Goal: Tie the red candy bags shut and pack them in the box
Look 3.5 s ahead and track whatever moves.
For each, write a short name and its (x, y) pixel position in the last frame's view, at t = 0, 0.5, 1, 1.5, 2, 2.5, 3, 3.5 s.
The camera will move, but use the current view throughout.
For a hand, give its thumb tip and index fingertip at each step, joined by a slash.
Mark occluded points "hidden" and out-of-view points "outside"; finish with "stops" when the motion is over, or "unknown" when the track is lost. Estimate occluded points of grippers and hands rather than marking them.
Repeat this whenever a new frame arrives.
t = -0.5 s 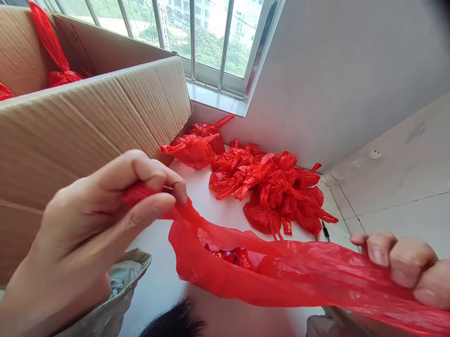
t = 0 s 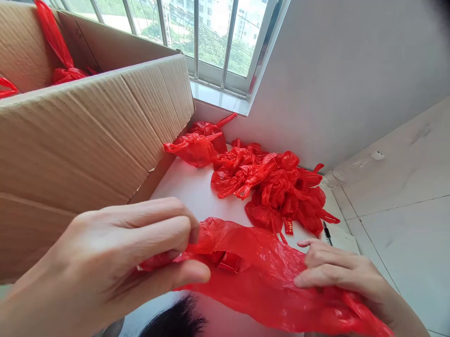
red plastic candy bag: (243, 271) (233, 277) (228, 258) (220, 239) (226, 252) stops
right hand: (334, 323)/(301, 299) (241, 279)/(228, 287) (251, 246)/(240, 237) (243, 261)/(232, 237) (247, 269)/(243, 239) (235, 265)/(235, 246) (244, 252)/(241, 241) (254, 242)/(246, 252)

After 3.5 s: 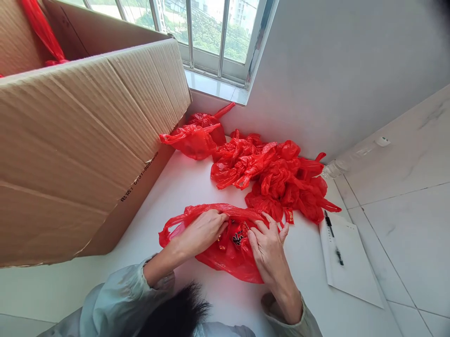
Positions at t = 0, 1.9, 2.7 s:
left hand: (226, 221)/(225, 232) (212, 220)/(225, 220) (227, 229)/(228, 224)
right hand: (253, 230)/(245, 240) (242, 230)/(231, 230) (242, 225)/(237, 217)

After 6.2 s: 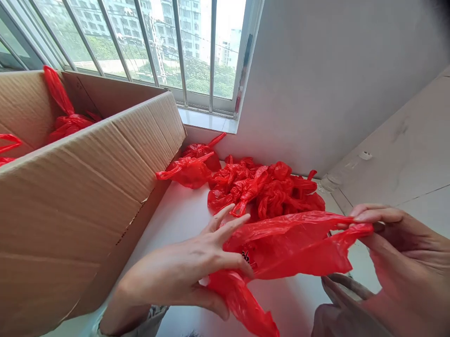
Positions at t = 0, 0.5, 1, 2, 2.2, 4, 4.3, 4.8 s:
red plastic candy bag: (264, 255) (268, 275) (248, 275) (252, 292) (252, 276) (182, 239) (173, 201) (184, 198)
left hand: (233, 322)/(252, 283) (279, 288)/(262, 226) unknown
right hand: (351, 226)/(359, 226) (303, 254)/(309, 263) (273, 235)/(267, 227) (247, 258)/(223, 247) (244, 253)/(235, 255) (187, 216)/(186, 221) (183, 184)/(171, 176) (263, 200)/(256, 189)

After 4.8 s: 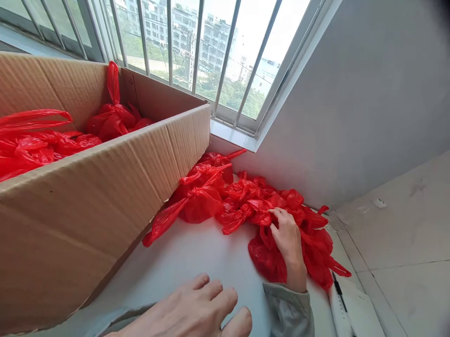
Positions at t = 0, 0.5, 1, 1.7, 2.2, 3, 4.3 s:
red plastic candy bag: (269, 251) (278, 256) (247, 287) (260, 280) (258, 277) (262, 256) (262, 243)
right hand: (275, 223)/(268, 210) (274, 243)/(265, 236) (255, 284)/(253, 266) (275, 261)/(268, 274) (272, 282)/(267, 253) (285, 244)/(283, 245) (265, 269)/(275, 221)

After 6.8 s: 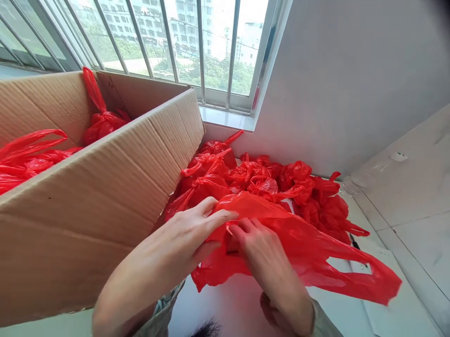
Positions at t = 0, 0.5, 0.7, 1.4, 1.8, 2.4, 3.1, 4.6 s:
red plastic candy bag: (246, 236) (246, 231) (254, 227) (266, 222) (267, 223) (262, 218) (260, 219) (249, 225)
red and gold snack packet: hidden (239, 236) (270, 208) (277, 234) (262, 223) (242, 197) (258, 217) (263, 211)
right hand: (241, 244)/(227, 231) (241, 245)/(225, 226) (270, 225)/(262, 191) (289, 248)/(262, 208) (274, 220)/(270, 212) (293, 209)/(294, 211) (277, 211)/(279, 214) (278, 233)/(269, 195)

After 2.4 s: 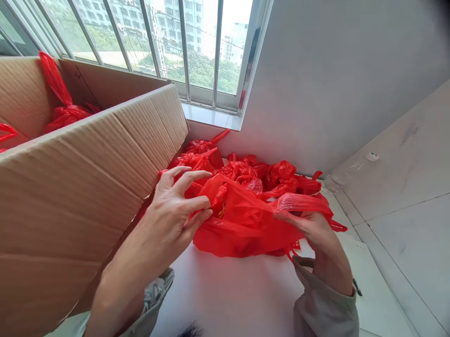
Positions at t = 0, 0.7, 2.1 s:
red plastic candy bag: (243, 223) (240, 224) (229, 231)
red and gold snack packet: (221, 202) (239, 223) (244, 215)
left hand: (205, 205)/(204, 221) (218, 209)/(218, 223) (220, 221)/(212, 230)
right hand: (275, 212)/(276, 214) (258, 214)/(261, 218) (259, 238)/(251, 198)

